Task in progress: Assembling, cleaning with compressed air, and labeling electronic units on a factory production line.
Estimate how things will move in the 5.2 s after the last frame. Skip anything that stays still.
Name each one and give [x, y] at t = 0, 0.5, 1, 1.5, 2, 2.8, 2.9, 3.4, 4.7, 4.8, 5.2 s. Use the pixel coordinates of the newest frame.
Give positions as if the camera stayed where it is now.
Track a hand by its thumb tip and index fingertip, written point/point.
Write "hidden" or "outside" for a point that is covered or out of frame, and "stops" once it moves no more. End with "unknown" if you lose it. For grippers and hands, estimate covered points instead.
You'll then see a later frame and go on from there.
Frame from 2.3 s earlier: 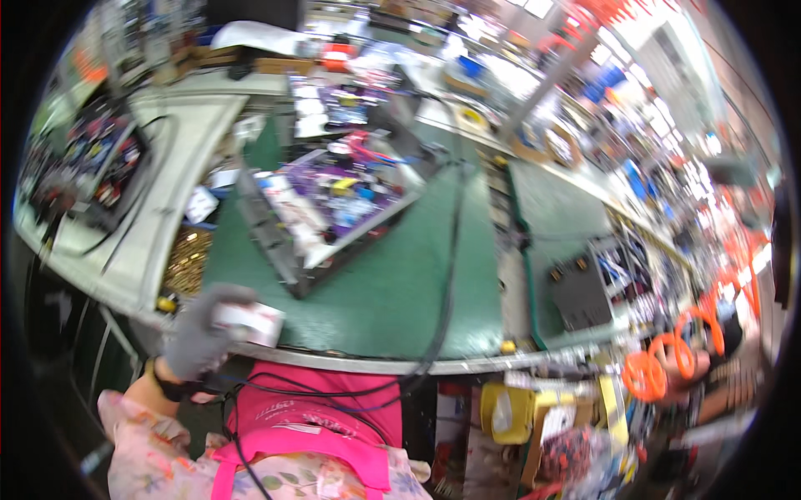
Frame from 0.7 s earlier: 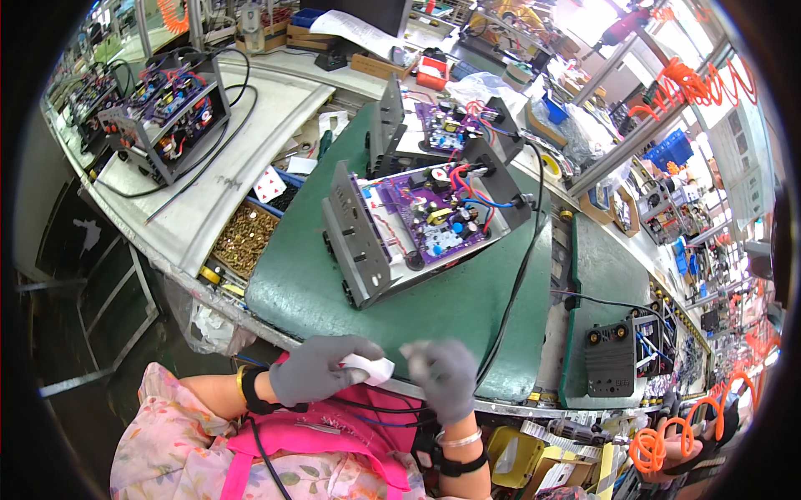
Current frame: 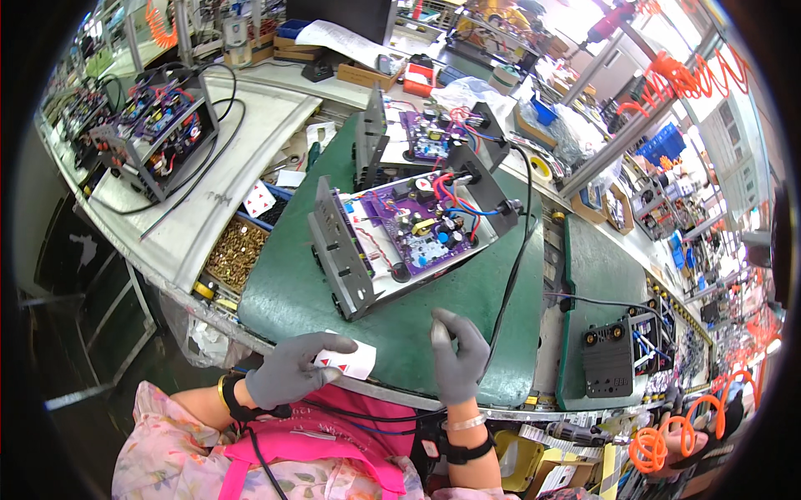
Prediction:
open grey welder unit with purple circuit board: [403, 235] [403, 235] [403, 235] [403, 235] [422, 242] [385, 271] stops
white sticker sheet with red triangles: [348, 360] [331, 363] [343, 369] [311, 372] [297, 277] [262, 261] [259, 266] [257, 266] [323, 372] [327, 371] [333, 363]
left hand: [341, 377]/[348, 343] [337, 372]/[351, 347] [344, 376]/[356, 347] [319, 382]/[331, 355] [330, 357]/[304, 288] [256, 291]/[247, 272] [263, 294]/[252, 273] [266, 300]/[255, 276] [332, 389]/[326, 367] [334, 385]/[327, 360] [351, 389]/[337, 340]
right hand: [432, 325]/[435, 313] [365, 376]/[361, 356] [386, 343]/[381, 331] [461, 152]/[464, 148] [535, 187]/[531, 190] [473, 130]/[475, 123] [449, 115]/[453, 111] [470, 118]/[464, 113] [367, 386]/[356, 382] [371, 387]/[356, 383] [370, 372]/[368, 371]

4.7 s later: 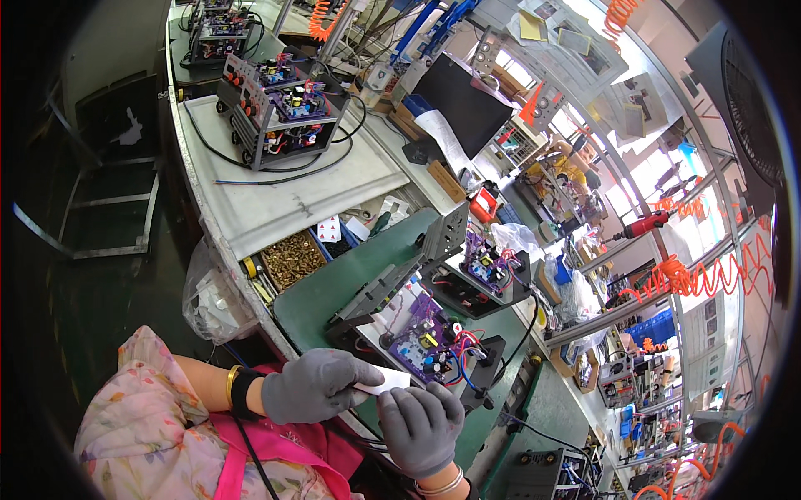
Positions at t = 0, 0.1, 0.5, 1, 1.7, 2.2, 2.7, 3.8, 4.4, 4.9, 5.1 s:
open grey welder unit with purple circuit board: [416, 337] [416, 337] [416, 337] [416, 337] [416, 337] [416, 340] [398, 290] [418, 286] stops
open grey welder unit with purple circuit board: [478, 265] [478, 265] [478, 265] [478, 265] [478, 265] [475, 266] [496, 322] [482, 340] stops
white sticker sheet with red triangles: [384, 380] [387, 380] [391, 378] [325, 223] [331, 231] stops
left hand: [363, 398]/[378, 379] [367, 396]/[380, 375] [382, 402]/[386, 366] [317, 219]/[328, 197] [326, 242]/[341, 217] [342, 349]/[350, 299] [373, 225]/[383, 211] outside outside outside outside
right hand: [388, 406]/[387, 399] [391, 408]/[387, 400] [394, 398]/[400, 395] [519, 344]/[520, 346] [466, 307]/[472, 310] [529, 321]/[519, 325] [458, 407]/[460, 399] outside outside outside outside

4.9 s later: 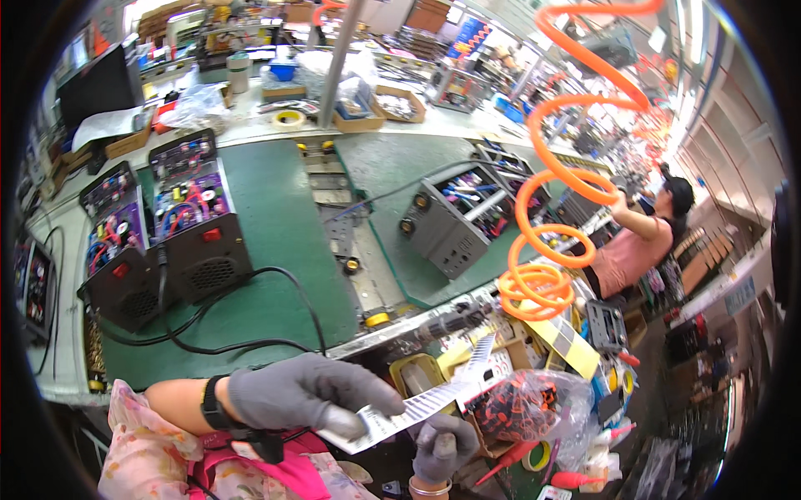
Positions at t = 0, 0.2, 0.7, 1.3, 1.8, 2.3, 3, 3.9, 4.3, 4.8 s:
long white barcode label strip: [419, 404] [321, 409] [130, 439] [124, 347] [133, 336] [141, 347] [144, 349] [170, 384] [168, 386] [186, 358]
left hand: [361, 434]/[397, 405] [260, 462]/[298, 412] [124, 469]/[87, 417] [123, 361]/[99, 327] [126, 352]/[112, 318] [131, 358]/[131, 327] [141, 360]/[132, 331] [163, 392]/[161, 363] [162, 395]/[161, 366] [170, 375]/[149, 316]
right hand: [448, 437]/[435, 423] [442, 434]/[434, 419] outside/[96, 385] [125, 355]/[120, 336] [133, 341]/[135, 326] [140, 349]/[137, 325] [140, 355]/[133, 346] [127, 272]/[122, 266] [121, 275]/[121, 269] [169, 382]/[172, 334]

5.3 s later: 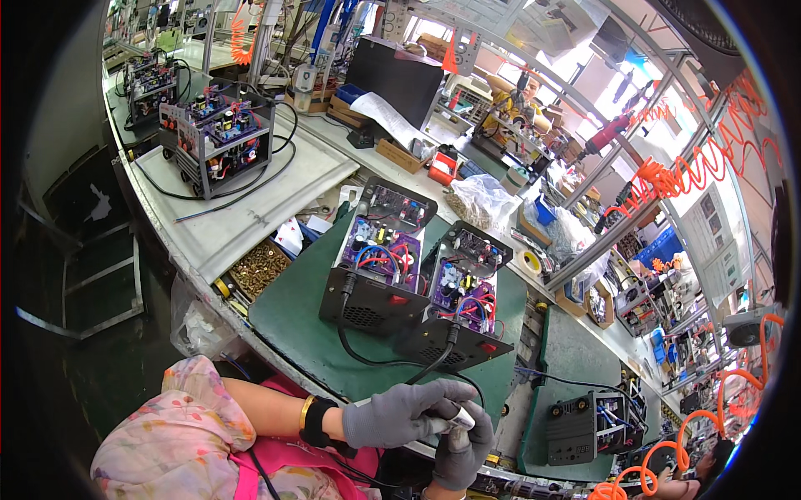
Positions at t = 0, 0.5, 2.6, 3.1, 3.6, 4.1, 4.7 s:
long white barcode label strip: [451, 420] [447, 389] [433, 370] [436, 371] [395, 430] [376, 459] [371, 452]
small white barcode label: hidden [459, 394] [456, 346] [454, 345] hidden hidden hidden
left hand: [445, 427]/[469, 391] [440, 403]/[452, 365] [414, 411]/[426, 376] [414, 411]/[430, 376] [406, 418]/[425, 386] [385, 453]/[401, 439] [379, 444]/[390, 427]
right hand: [462, 433]/[466, 408] [451, 399]/[455, 389] [470, 341]/[462, 338] [467, 341]/[461, 338] [407, 444]/[420, 418] outside outside

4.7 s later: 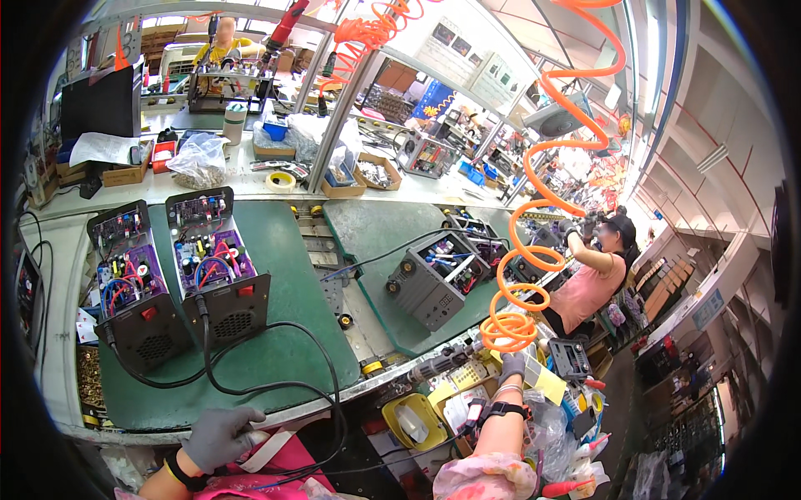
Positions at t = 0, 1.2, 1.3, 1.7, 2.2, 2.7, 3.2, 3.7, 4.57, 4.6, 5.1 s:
yellow backing sheet with silver labels: [538, 375] [142, 347] [144, 348] [120, 360] [137, 439] [168, 498] [169, 474] [175, 468] [168, 493] stops
silver rectangular label: hidden hidden hidden hidden [248, 408] [221, 365] [264, 401] [252, 329] [235, 311] stops
left hand: [263, 439]/[256, 418] [219, 424]/[202, 378] [217, 420]/[202, 382] [218, 430]/[201, 397] [222, 450]/[196, 397] [223, 421]/[233, 398] [241, 435]/[253, 420] [213, 424]/[219, 419] [224, 452]/[230, 437] [224, 452]/[230, 436] [231, 456]/[232, 436]
right hand: [499, 350]/[510, 349] [228, 415]/[214, 390] [233, 419]/[217, 395] [240, 427]/[217, 399] [249, 414]/[233, 390] [243, 412]/[221, 388] [271, 390]/[260, 387] [263, 334]/[266, 326] [245, 319]/[249, 308] stops

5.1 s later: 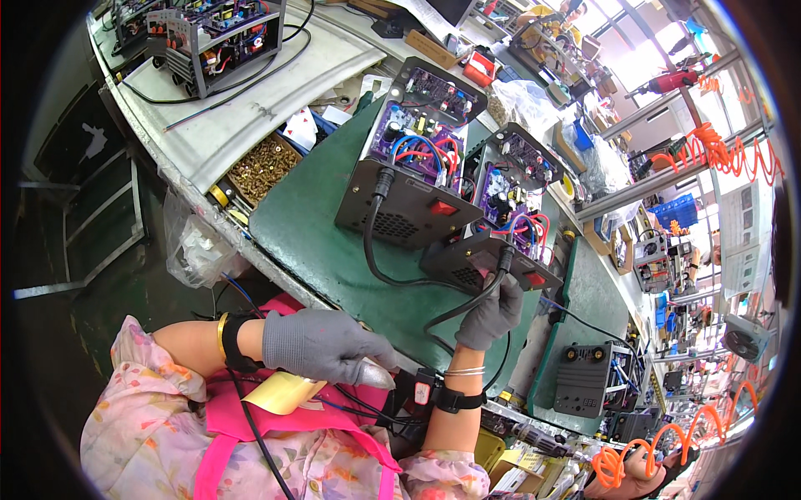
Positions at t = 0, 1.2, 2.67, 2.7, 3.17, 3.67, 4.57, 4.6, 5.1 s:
yellow backing sheet with silver labels: [285, 391] [320, 402] [355, 338] [355, 338] [310, 344] [305, 376] [304, 366] [303, 364] [270, 345]
silver rectangular label: hidden hidden hidden hidden [447, 335] [385, 345] [410, 286] [406, 286] [356, 311]
left hand: [378, 388]/[385, 364] [381, 405]/[414, 364] [358, 368]/[370, 336] [357, 367]/[369, 335] [288, 327]/[318, 289] [357, 326]/[367, 338] [360, 321]/[363, 255] [361, 324]/[365, 257] [337, 313]/[334, 318]
right hand: [491, 278]/[499, 274] [371, 385]/[379, 361] [376, 351]/[378, 329] [377, 350]/[378, 328] [472, 335]/[462, 326] [387, 372]/[388, 369] [413, 310]/[421, 294] [411, 311]/[420, 293] [406, 329]/[432, 274]

